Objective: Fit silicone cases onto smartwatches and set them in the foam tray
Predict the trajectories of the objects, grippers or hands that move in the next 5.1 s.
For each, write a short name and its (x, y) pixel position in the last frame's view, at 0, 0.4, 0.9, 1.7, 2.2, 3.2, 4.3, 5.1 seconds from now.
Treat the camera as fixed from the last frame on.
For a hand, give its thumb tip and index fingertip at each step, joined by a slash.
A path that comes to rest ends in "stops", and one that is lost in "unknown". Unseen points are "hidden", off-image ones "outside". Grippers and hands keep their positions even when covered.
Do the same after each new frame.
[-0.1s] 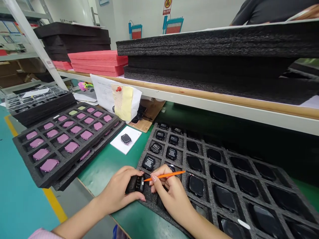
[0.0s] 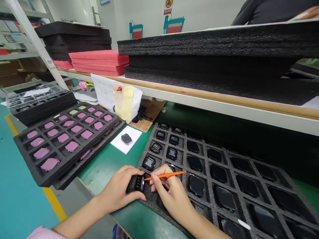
orange plastic pry stick: (165, 175) (172, 173) (173, 151) (170, 155) (189, 156) (198, 167) (173, 138) (195, 141)
black smartwatch: (137, 184) (144, 183) (151, 186) stops
left hand: (147, 198)/(142, 174) (154, 184)/(151, 174) (153, 174)/(155, 164) (153, 171)/(149, 154) (163, 169)/(159, 162) (174, 183)/(172, 164) (157, 152)/(156, 139) (180, 164)/(182, 155)
right hand: (153, 174)/(152, 181) (159, 169)/(159, 176) (162, 148)/(163, 152) (159, 152)/(159, 158) (177, 153)/(176, 158) (185, 164)/(184, 168) (163, 134)/(162, 137) (184, 135)/(180, 137)

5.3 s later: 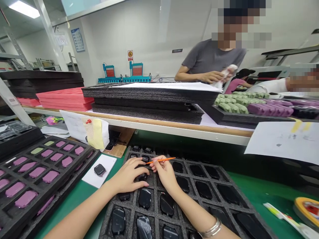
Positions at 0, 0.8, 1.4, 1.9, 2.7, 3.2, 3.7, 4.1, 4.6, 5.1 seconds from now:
orange plastic pry stick: (160, 161) (159, 163) (163, 152) (159, 152) (162, 153) (160, 158) (144, 160) (145, 160) (154, 145) (146, 152)
black smartwatch: (145, 159) (145, 159) (144, 160) (144, 159) (149, 164) stops
black smartwatch: (133, 156) (133, 156) hidden hidden (132, 159) (128, 169) (130, 172) (131, 172) hidden hidden
black smartwatch: (136, 148) (136, 148) (136, 148) (136, 148) (136, 148) (136, 148) (136, 148) (136, 148) (132, 153) (129, 158)
left hand: (149, 185)/(150, 176) (147, 179)/(146, 164) (148, 165)/(148, 160) (147, 165)/(145, 154) (139, 161)/(137, 159) (133, 172)/(135, 168) (134, 179)/(132, 167) (135, 180)/(133, 166) (143, 162)/(141, 160) (136, 163)/(135, 158)
right hand: (151, 157)/(150, 159) (150, 160)/(150, 163) (155, 149)/(153, 149) (149, 150)/(148, 150) (153, 152)/(154, 149) (153, 158)/(154, 153) (134, 159)/(134, 160) (135, 160)/(134, 163) (147, 142)/(146, 142) (140, 149)/(140, 150)

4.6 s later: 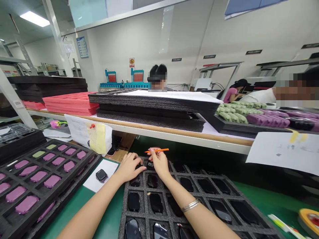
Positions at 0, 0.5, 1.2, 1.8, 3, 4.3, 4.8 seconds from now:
orange plastic pry stick: (157, 151) (149, 158) (147, 159) (165, 154) (161, 156) outside outside
left hand: (145, 168)/(143, 166) (138, 170)/(137, 164) (138, 169)/(135, 159) (141, 166)/(141, 158) (152, 170)/(150, 159) (139, 189)/(137, 173) unknown
right hand: (149, 148)/(148, 148) (143, 155)/(142, 156) (140, 157)/(140, 157) (156, 150)/(155, 149) (153, 154)/(152, 154) outside unknown

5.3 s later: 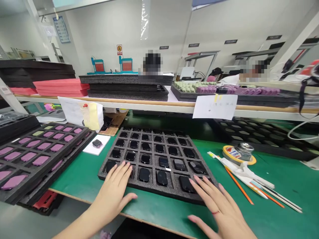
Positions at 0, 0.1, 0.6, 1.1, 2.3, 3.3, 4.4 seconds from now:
gray foam tray of black watches: (154, 161) (153, 158) (152, 144) stops
stack of black smartwatches: hidden hidden hidden (141, 159) (153, 169) (161, 169) (162, 170)
black smartwatch: (130, 159) (130, 159) (130, 159) (125, 151) hidden hidden hidden
left hand: (134, 199)/(137, 182) (132, 186)/(133, 167) (122, 151)/(123, 154) (128, 148)/(123, 152) (159, 157)/(159, 168) (160, 160)/(163, 167) (169, 188)/(165, 168)

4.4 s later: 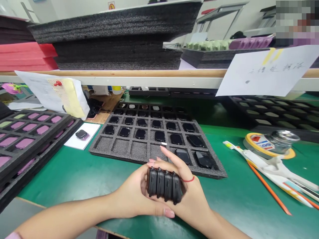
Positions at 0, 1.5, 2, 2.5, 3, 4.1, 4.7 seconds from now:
stack of black smartwatches: (164, 185) (156, 191) (162, 192) (163, 186) (162, 185) (163, 188) (160, 186)
left hand: (178, 220)/(169, 177) (174, 212)/(172, 183) (172, 207)/(176, 175) (178, 211)/(176, 183) (178, 214)/(165, 175) (168, 187)/(162, 173) (176, 214)/(161, 171)
right hand: (147, 190)/(160, 149) (176, 158)/(153, 153) (144, 203)/(153, 150) (149, 194)/(155, 162) (148, 191)/(153, 160) (149, 191)/(155, 158) (147, 193)/(150, 159)

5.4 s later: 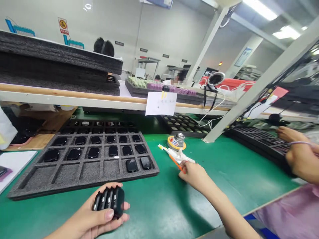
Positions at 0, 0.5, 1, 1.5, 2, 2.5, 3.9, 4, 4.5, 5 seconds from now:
orange plastic pry stick: (177, 164) (193, 134) (136, 178) (130, 190) (129, 192) (131, 196) (130, 197) (130, 194) (130, 195) (130, 199)
left hand: (115, 207)/(119, 184) (120, 215)/(114, 191) (123, 221)/(116, 193) (124, 216)/(117, 192) stops
right hand: (178, 164)/(182, 168) (180, 133)/(181, 132) (123, 182)/(124, 188) (117, 201)/(117, 211) (117, 200)/(118, 211) (116, 200)/(119, 211) (114, 199)/(114, 207) (114, 199)/(114, 206) (114, 200)/(113, 207) (113, 201)/(112, 209)

